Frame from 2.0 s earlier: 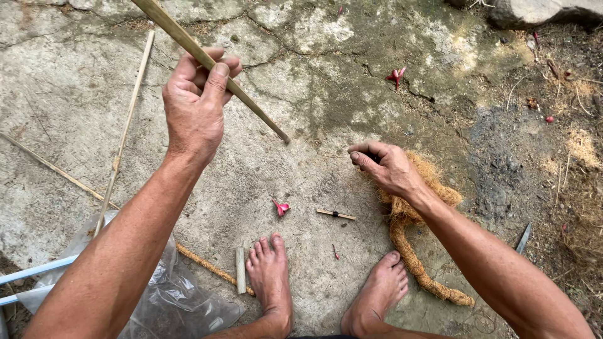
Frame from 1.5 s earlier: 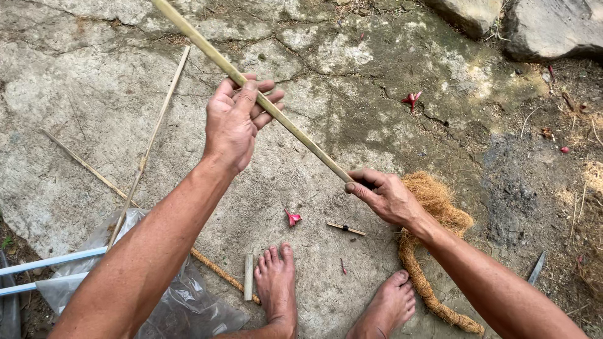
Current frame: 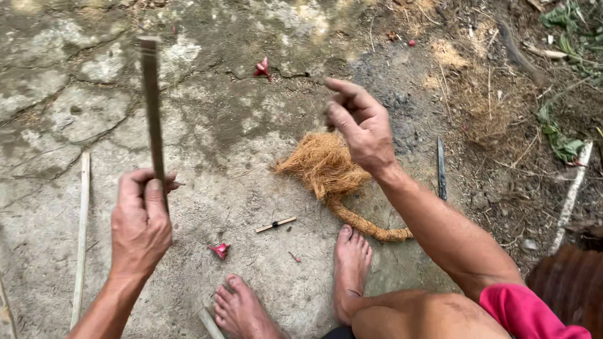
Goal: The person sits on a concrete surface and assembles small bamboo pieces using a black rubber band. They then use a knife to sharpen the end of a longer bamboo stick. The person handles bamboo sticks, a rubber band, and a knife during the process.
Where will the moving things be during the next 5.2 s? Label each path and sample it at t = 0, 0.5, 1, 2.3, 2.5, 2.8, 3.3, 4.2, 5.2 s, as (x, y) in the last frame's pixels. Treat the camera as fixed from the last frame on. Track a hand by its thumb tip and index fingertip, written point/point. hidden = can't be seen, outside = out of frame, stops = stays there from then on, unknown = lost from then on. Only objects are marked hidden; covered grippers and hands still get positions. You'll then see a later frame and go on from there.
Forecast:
long flat bamboo stick: (154, 132) (63, 110) (87, 126) (200, 99) (202, 100) (202, 108) (202, 108) outside (2, 223)
knife with black handle: (442, 179) (439, 181) (433, 131) hidden hidden hidden outside (204, 144) (193, 113)
left hand: (157, 183)/(161, 176) (107, 136)/(97, 127) (95, 128)/(83, 115) (193, 153)/(204, 136) (195, 155)/(206, 140) (196, 157)/(206, 142) (194, 157)/(206, 140) (36, 164)/(19, 161) (115, 173)/(112, 169)
right hand: (339, 111)/(335, 89) (436, 201)/(446, 190) (429, 157)/(423, 153) (169, 83)/(112, 7) (194, 97)/(159, 45) (207, 96)/(171, 35) (240, 92)/(209, 47) (243, 157)/(247, 145) (245, 131)/(234, 113)

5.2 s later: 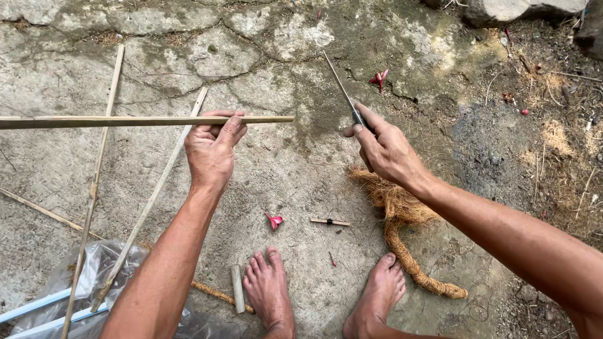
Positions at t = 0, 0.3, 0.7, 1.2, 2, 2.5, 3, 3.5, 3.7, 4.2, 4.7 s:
long flat bamboo stick: (146, 121) (144, 108) (139, 81) (152, 78) (153, 109) (161, 113) (163, 116) (158, 123) (159, 120) (153, 117) (153, 116)
knife with black handle: (347, 98) (317, 111) (295, 132) (306, 126) (303, 130) (338, 99) (305, 125) (324, 110) (299, 128) (302, 135) (327, 115)
left hand: (238, 118)/(237, 114) (244, 108)/(244, 106) (251, 104)/(253, 105) (256, 106)/(259, 106) (254, 113)/(254, 113) (247, 113)/(246, 110) (245, 116)/(246, 111) (247, 119)/(247, 114) (247, 118)/(247, 113) (249, 118)/(249, 113) (240, 114)/(242, 109)
right hand: (360, 131)/(354, 110) (329, 137)/(326, 129) (304, 159)/(301, 154) (308, 156)/(305, 154) (308, 157)/(308, 158) (318, 142)/(319, 131) (314, 155)/(314, 148) (318, 150)/(320, 138) (311, 154)/(312, 143) (313, 157)/(315, 145) (330, 148)/(336, 135)

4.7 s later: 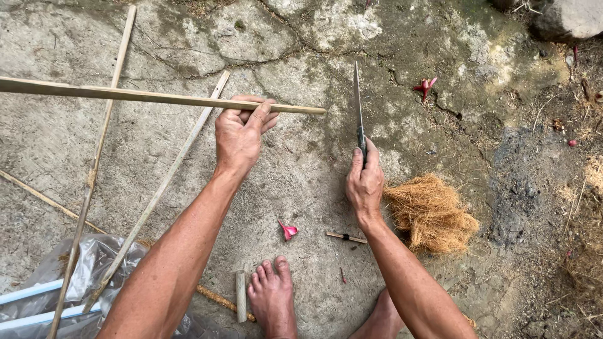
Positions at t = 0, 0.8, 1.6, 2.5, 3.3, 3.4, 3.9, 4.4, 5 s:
long flat bamboo stick: (168, 98) (200, 115) (189, 154) (209, 212) (217, 184) (229, 186) (322, 188) (306, 174) (312, 179)
knife with black handle: (359, 115) (342, 110) (378, 112) (360, 112) (422, 121) (431, 119) (444, 118) (351, 126) (380, 109)
left hand: (267, 106)/(269, 100) (276, 121)/(277, 115) (261, 139)/(261, 129) (292, 173)/(290, 165) (285, 166)/(285, 156) (288, 170)/(294, 158) (314, 191)/(312, 199) (302, 188)/(302, 174) (307, 190)/(308, 175)
right hand: (357, 153)/(365, 138) (367, 120)/(356, 116) (359, 142)/(361, 132) (363, 146)/(361, 130) (394, 136)/(380, 125) (397, 132)/(383, 125) (408, 136)/(392, 130) (368, 148)/(375, 129) (381, 143)/(388, 123)

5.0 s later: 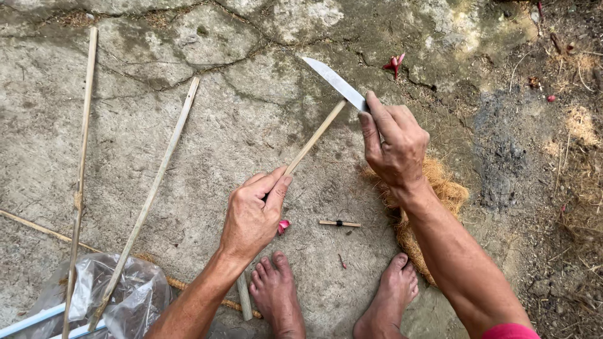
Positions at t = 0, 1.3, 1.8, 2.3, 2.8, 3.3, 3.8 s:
knife with black handle: (347, 91) (348, 97) (358, 87) (331, 124) (358, 89) (375, 77) (370, 101)
left hand: (286, 181)/(287, 167) (290, 181)/(289, 165) (291, 182)/(290, 166) (292, 180)/(291, 164) (291, 183)/(292, 169) (292, 183)/(291, 168) (287, 175)/(300, 175)
right hand: (352, 124)/(357, 104) (360, 122)/(363, 103) (363, 123)/(365, 104) (367, 124)/(369, 106) (367, 119)/(371, 101) (378, 115)/(380, 98) (378, 120)/(374, 105)

